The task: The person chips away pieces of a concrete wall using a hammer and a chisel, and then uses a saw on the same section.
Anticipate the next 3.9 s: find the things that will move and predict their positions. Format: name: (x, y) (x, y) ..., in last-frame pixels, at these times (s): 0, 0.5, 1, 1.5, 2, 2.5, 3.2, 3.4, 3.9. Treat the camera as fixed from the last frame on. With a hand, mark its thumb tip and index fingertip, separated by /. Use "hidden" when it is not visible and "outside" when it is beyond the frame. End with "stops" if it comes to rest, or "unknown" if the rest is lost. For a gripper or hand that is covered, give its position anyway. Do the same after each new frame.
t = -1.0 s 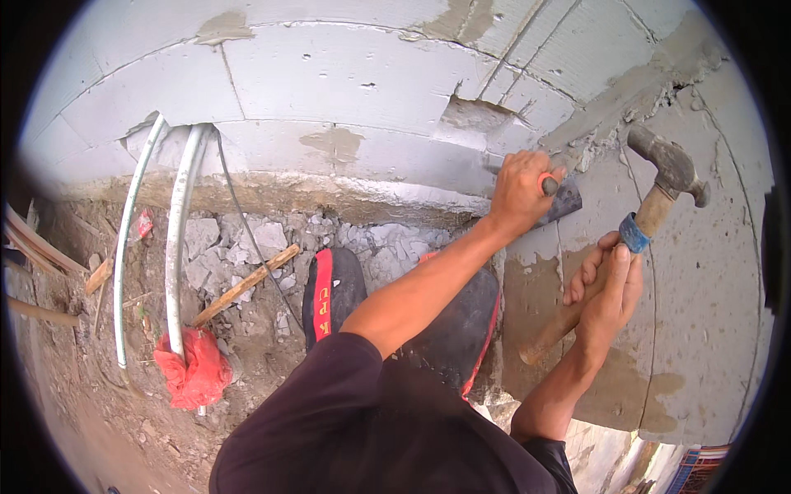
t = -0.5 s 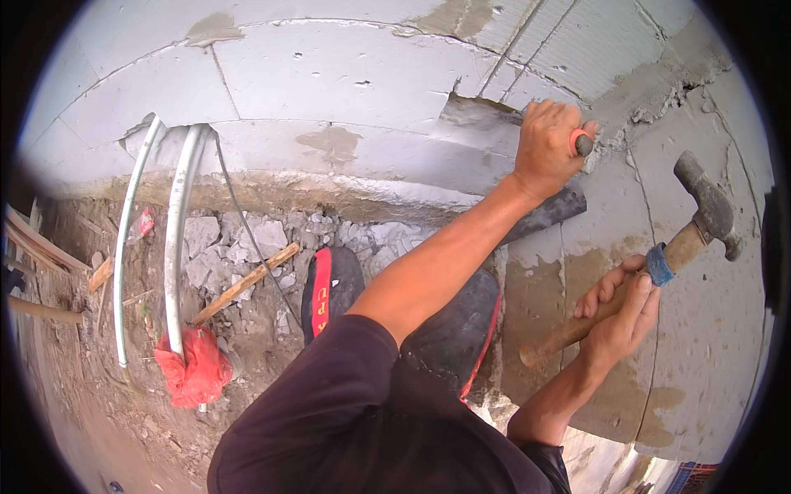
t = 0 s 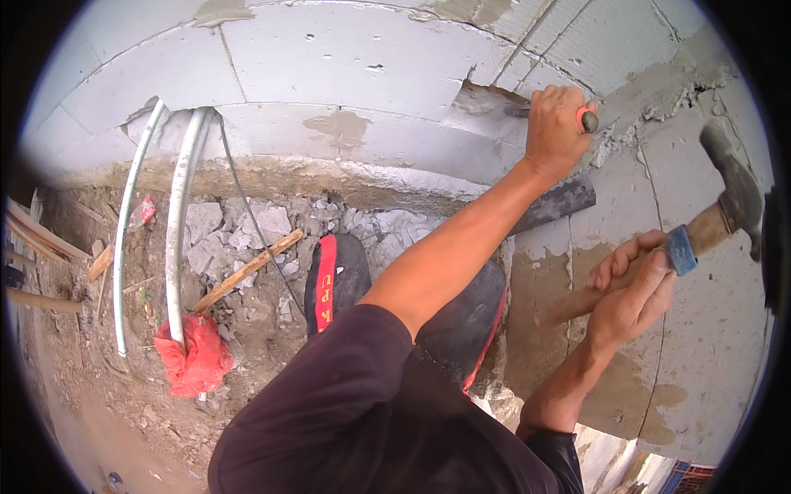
hammer with blue-taped wooden handle: (685, 247) (661, 235) (647, 201) (661, 194) (586, 167) (603, 261) (596, 262) (601, 288) (551, 243)
steel chisel with orange grip: (582, 120) (572, 139) (553, 89) (553, 90) (533, 93) (512, 210) (535, 150) stops
left hand: (585, 111)/(572, 114) (586, 121)/(566, 126) (569, 71)/(547, 82) (569, 79)/(549, 86) (550, 86)/(532, 90) (531, 207)/(514, 198) (539, 151)/(536, 142) (545, 150)/(539, 139) (538, 149)/(532, 139)
right hand: (650, 235)/(626, 231) (644, 249)/(622, 237) (626, 221)/(608, 219) (638, 207)/(614, 213) (590, 193)/(579, 205) (585, 273)/(571, 268) (586, 276)/(568, 261) (585, 281)/(569, 264) (541, 255)/(521, 263)

